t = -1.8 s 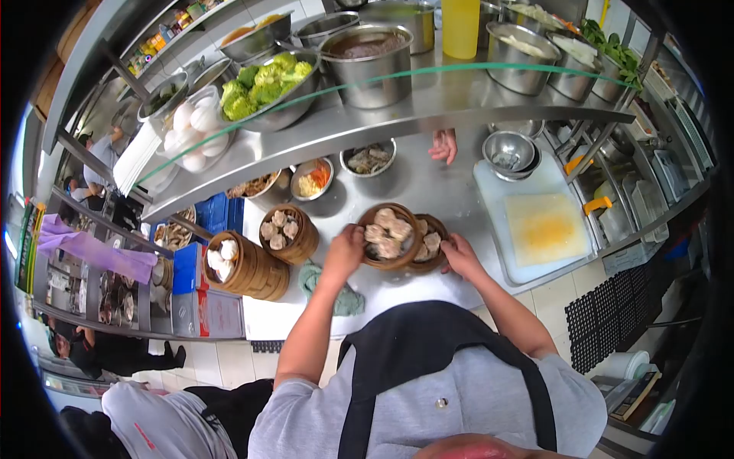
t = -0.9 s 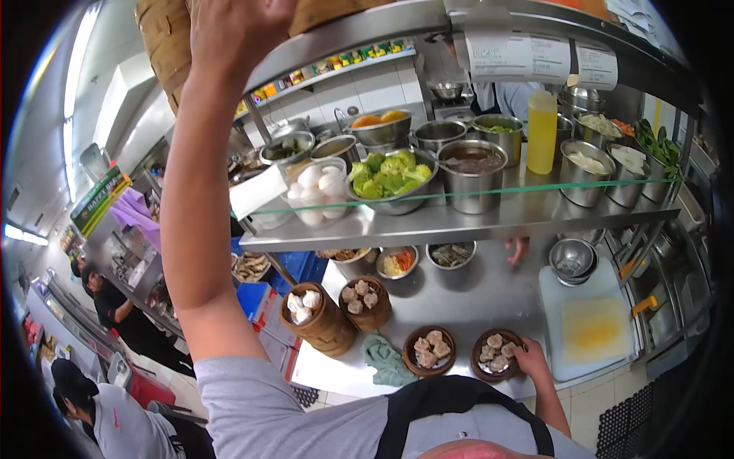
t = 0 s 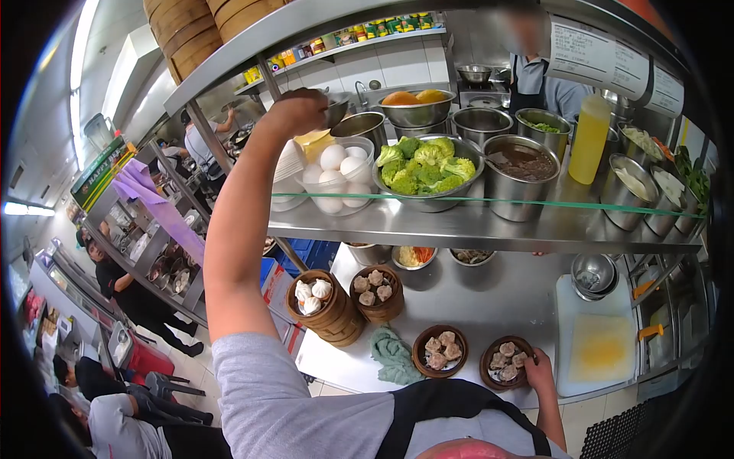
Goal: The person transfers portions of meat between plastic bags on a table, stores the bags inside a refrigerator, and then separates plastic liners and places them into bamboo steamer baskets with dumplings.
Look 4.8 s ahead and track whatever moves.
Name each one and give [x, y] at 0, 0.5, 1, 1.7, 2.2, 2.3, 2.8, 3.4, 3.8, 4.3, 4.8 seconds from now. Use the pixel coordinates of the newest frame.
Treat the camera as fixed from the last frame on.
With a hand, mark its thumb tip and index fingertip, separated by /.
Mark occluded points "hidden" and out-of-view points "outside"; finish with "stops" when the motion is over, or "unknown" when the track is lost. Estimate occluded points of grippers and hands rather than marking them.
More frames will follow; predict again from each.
stack of clear plastic liners: hidden hidden [299, 125] [378, 280] [442, 333] [453, 333] [488, 338] [498, 337] [486, 329] [479, 326] [476, 328]
shallow steel bowl: [329, 110] [348, 115] stops
left hand: [320, 116]/[318, 113] [302, 142]/[301, 140] [303, 124]/[294, 122] [358, 252]/[360, 260] [433, 316]/[436, 315] [443, 318]/[437, 312] [481, 348]/[478, 328] [500, 335]/[501, 329] [487, 332]/[485, 331] [471, 327]/[472, 325] [463, 330]/[473, 321]
right hand: [530, 359]/[528, 349] [530, 360]/[529, 350] [531, 359]/[532, 350] [445, 327]/[444, 302] [458, 326]/[452, 330] [468, 327]/[464, 334] [497, 336]/[490, 338] [517, 341]/[510, 347] [500, 340]/[498, 346] [501, 333]/[502, 335] [481, 347]/[484, 332]

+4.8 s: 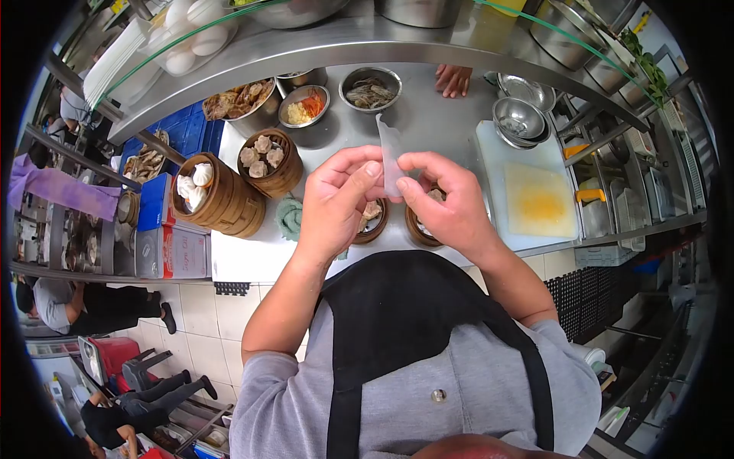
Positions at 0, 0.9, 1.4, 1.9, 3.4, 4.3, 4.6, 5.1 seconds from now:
steel bowl of shrimp: [370, 91] [370, 91] [372, 98] [516, 189] [581, 151] stops
stack of clear plastic liners: [390, 158] [391, 176] [309, 221] [397, 183] [516, 192] [537, 203] [544, 196] [545, 198]
left hand: [372, 162]/[384, 150] [392, 193]/[392, 174] [307, 225]/[307, 220] [392, 187]/[392, 182] [500, 192]/[496, 174] [525, 194]/[523, 185] [538, 200]/[536, 191] [539, 207]/[537, 196]
right hand: [404, 186]/[403, 165] [398, 179]/[387, 188] [388, 103]/[388, 103] [527, 203]/[522, 202] [524, 194]/[531, 207] [555, 200]/[560, 190] [547, 210]/[548, 200] [545, 217]/[546, 207]

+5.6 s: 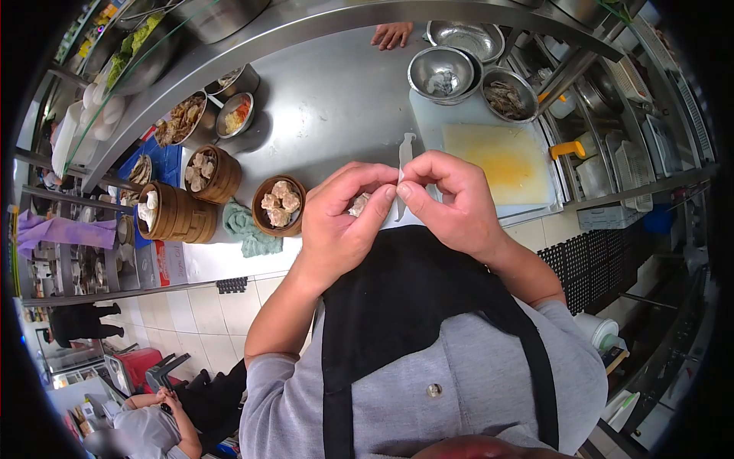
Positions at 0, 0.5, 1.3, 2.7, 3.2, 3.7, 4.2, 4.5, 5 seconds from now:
stack of clear plastic liners: [404, 172] [403, 168] [344, 166] [378, 175] stops
clear round plastic liner: hidden hidden [470, 146] [485, 173] stops
left hand: [390, 190]/[392, 175] [393, 188]/[393, 174] [302, 159]/[310, 158] [349, 167]/[352, 151] [373, 166]/[363, 137] [370, 171]/[358, 141] [374, 174]/[360, 140] [375, 177]/[356, 138] [357, 175]/[340, 140]
right hand: [405, 190]/[406, 187] [403, 182]/[407, 187] [486, 140]/[487, 145] [398, 166]/[399, 172] [410, 176]/[398, 185] [406, 177]/[398, 187] [401, 180]/[394, 187] [396, 186]/[399, 192] [406, 163]/[413, 159]

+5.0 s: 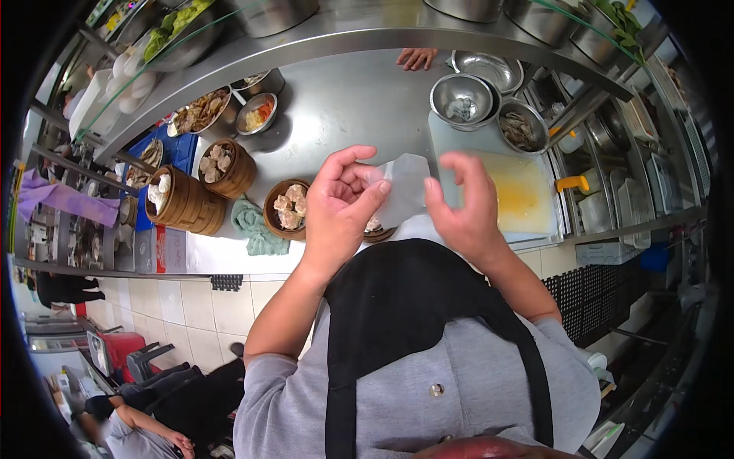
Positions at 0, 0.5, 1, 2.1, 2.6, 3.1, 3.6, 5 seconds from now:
stack of clear plastic liners: [400, 189] [390, 174] [391, 181] [406, 189] [403, 193] [403, 192] [399, 187] [400, 182]
left hand: [386, 185]/[372, 150] [376, 188]/[368, 154] [385, 187]/[375, 152] [387, 196]/[384, 173] [386, 198]/[386, 180] [389, 201]/[386, 181] [393, 205]/[391, 187] [392, 194]/[391, 197]
right hand: [431, 179]/[438, 177] [402, 190]/[401, 182] [402, 205]/[396, 194] [402, 207]/[404, 200] [401, 206]/[406, 199] [401, 208]/[406, 200] [405, 209]/[405, 201] [403, 207]/[400, 197]

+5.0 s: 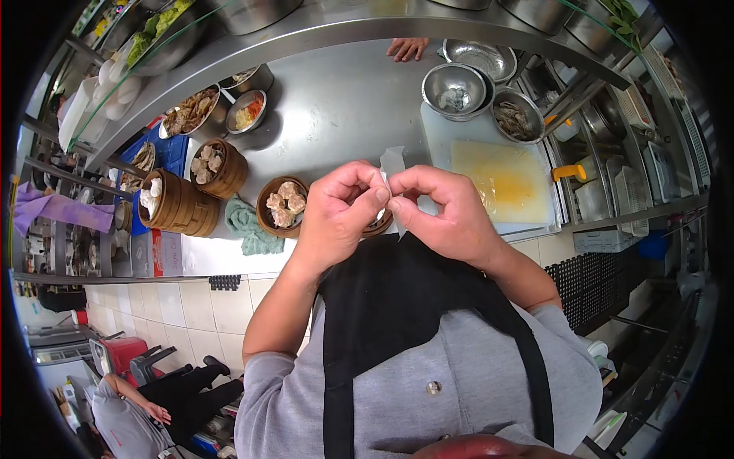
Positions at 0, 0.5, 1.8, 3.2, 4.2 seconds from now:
stack of clear plastic liners: [391, 178] [396, 180] [405, 179] [409, 175] [412, 180]
left hand: [383, 190]/[383, 194] [389, 190]/[387, 192] [401, 200]/[397, 192] [398, 198]/[398, 191] [396, 191]/[395, 194]
right hand: [395, 204]/[391, 193] [399, 204]/[398, 198] [413, 195]/[405, 198] [414, 197]/[409, 194] [405, 209]/[409, 199]

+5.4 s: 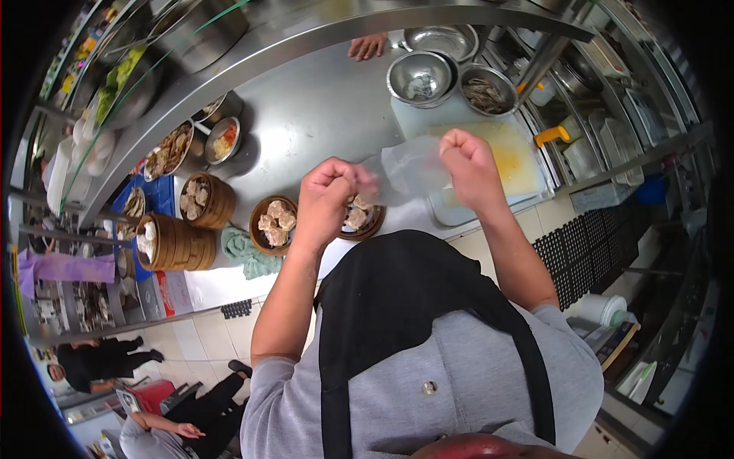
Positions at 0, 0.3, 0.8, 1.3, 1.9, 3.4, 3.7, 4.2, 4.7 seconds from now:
stack of clear plastic liners: [415, 168] [487, 153] [504, 178] [468, 170] [334, 213] hidden hidden hidden hidden
clear round plastic liner: [373, 181] [377, 176] [451, 143] hidden hidden hidden hidden hidden hidden
left hand: [354, 176]/[355, 180] [350, 174]/[349, 176] [438, 130]/[433, 130] [445, 165]/[443, 140] unknown
right hand: [440, 152]/[444, 158] [500, 143]/[500, 146] [519, 169]/[519, 174] [480, 154]/[479, 162] [332, 194]/[330, 198] [382, 205]/[390, 201] [396, 213]/[406, 207] [386, 185]/[400, 164] unknown

